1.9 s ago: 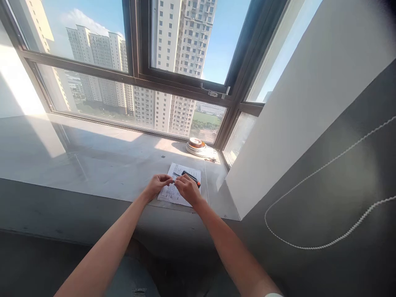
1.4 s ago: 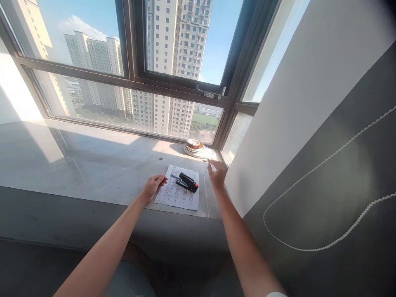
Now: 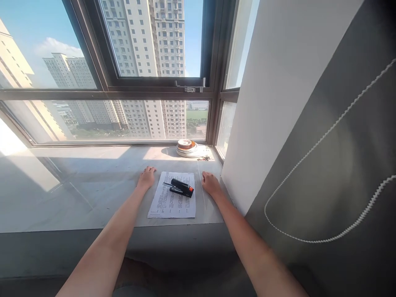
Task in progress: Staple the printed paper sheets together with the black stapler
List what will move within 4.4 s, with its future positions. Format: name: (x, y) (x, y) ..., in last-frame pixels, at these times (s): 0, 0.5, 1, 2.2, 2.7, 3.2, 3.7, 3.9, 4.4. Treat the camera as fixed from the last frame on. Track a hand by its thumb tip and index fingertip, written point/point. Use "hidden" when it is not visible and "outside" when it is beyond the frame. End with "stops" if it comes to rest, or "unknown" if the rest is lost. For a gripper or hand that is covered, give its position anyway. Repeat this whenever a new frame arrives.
black stapler: (181, 188) (181, 188) (179, 187) (177, 189) (179, 190) (178, 189) (201, 197) (207, 194) (204, 192)
printed paper sheets: (174, 196) (174, 196) (174, 196) (174, 196) (174, 196) (174, 196) (195, 206) (201, 202) (198, 200)
left hand: (153, 173)/(157, 171) (152, 187)/(155, 188) (158, 188)/(161, 189) (161, 188)/(165, 189) (160, 195)/(163, 187) (159, 197)/(170, 189) (141, 198)/(146, 191) (141, 199)/(146, 192) (115, 200)/(116, 194)
right hand: (206, 179)/(203, 181) (201, 182)/(199, 183) (182, 192)/(181, 184) (181, 195)/(180, 187) (182, 194)/(181, 188) (181, 194)/(180, 188) (204, 202)/(204, 195) (213, 193)/(211, 187) (194, 181)/(192, 175)

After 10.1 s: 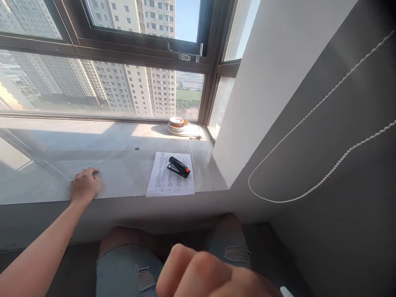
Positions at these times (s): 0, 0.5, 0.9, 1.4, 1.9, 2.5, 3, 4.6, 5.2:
black stapler: (179, 167) (179, 167) (179, 167) (179, 167) (176, 168) (177, 166) (195, 159) (191, 163) (191, 162)
printed paper sheets: (171, 175) (171, 175) (171, 175) (171, 175) (171, 175) (170, 176) (171, 175) (162, 176) (167, 177)
left hand: (95, 175)/(99, 172) (94, 176)/(99, 173) (95, 176)/(99, 173) (94, 176)/(99, 173) (106, 180)/(110, 175) (157, 169)/(153, 167) (150, 173)/(157, 169) (146, 165)/(149, 162) unknown

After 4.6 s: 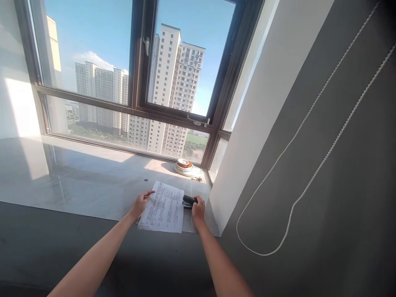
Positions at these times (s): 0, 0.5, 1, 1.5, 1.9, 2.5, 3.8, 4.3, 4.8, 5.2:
black stapler: (190, 202) (190, 201) (190, 202) (190, 203) (190, 202) (189, 199) (176, 204) (173, 201) (164, 200) (169, 202)
printed paper sheets: (163, 208) (167, 210) (170, 213) stops
right hand: (197, 205)/(193, 199) (185, 200)/(183, 194) (179, 205)/(179, 196) (179, 204)/(180, 196) (176, 206)/(178, 197) (187, 203)/(186, 193) (180, 203)/(176, 199) (173, 206)/(171, 199) (169, 203)/(162, 198) (175, 207)/(169, 198)

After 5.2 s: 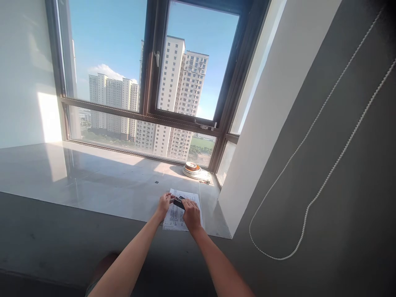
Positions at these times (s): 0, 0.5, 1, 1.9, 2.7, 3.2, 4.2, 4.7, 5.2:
black stapler: (179, 203) (183, 199) (184, 196) (188, 203) stops
small strip of staples: hidden hidden (176, 198) (206, 197) stops
left hand: (172, 193)/(172, 194) (177, 197)/(174, 194) (179, 200)/(177, 196) (172, 193)/(172, 198) (156, 188)/(159, 183) (155, 193)/(159, 193) (181, 197)/(185, 196) (181, 199)/(184, 200) (176, 198)/(179, 193)
right hand: (186, 208)/(180, 199) (179, 203)/(177, 195) (177, 202)/(173, 202) (206, 197)/(204, 196) (200, 199)/(195, 197) (187, 211)/(189, 198) (189, 212)/(189, 201) stops

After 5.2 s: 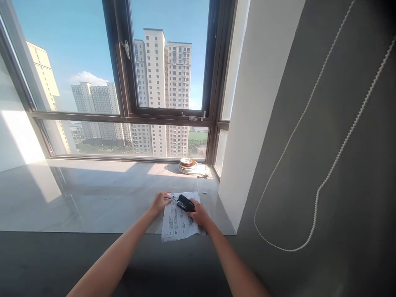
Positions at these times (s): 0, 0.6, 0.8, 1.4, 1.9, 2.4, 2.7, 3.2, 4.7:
black stapler: (186, 204) (186, 202) (191, 206) (208, 210) (186, 202) (147, 203) (148, 205) (179, 206) (196, 200)
printed paper sheets: (180, 217) (180, 217) (186, 218) (203, 220) (179, 212) (139, 214) (140, 216) (174, 216) (176, 207)
left hand: (173, 200)/(175, 193) (177, 207)/(181, 201) (161, 205)/(164, 199) (136, 209)/(140, 201) (123, 211)/(129, 204) (119, 210)/(126, 204) (115, 212)/(124, 205) (115, 211)/(123, 205) (175, 206)/(168, 199)
right hand: (189, 213)/(187, 202) (187, 213)/(185, 202) (192, 216)/(192, 205) (206, 198)/(204, 192) (185, 192)/(185, 190) (147, 192)/(148, 189) (151, 193)/(148, 189) (180, 195)/(177, 191) (203, 203)/(198, 195)

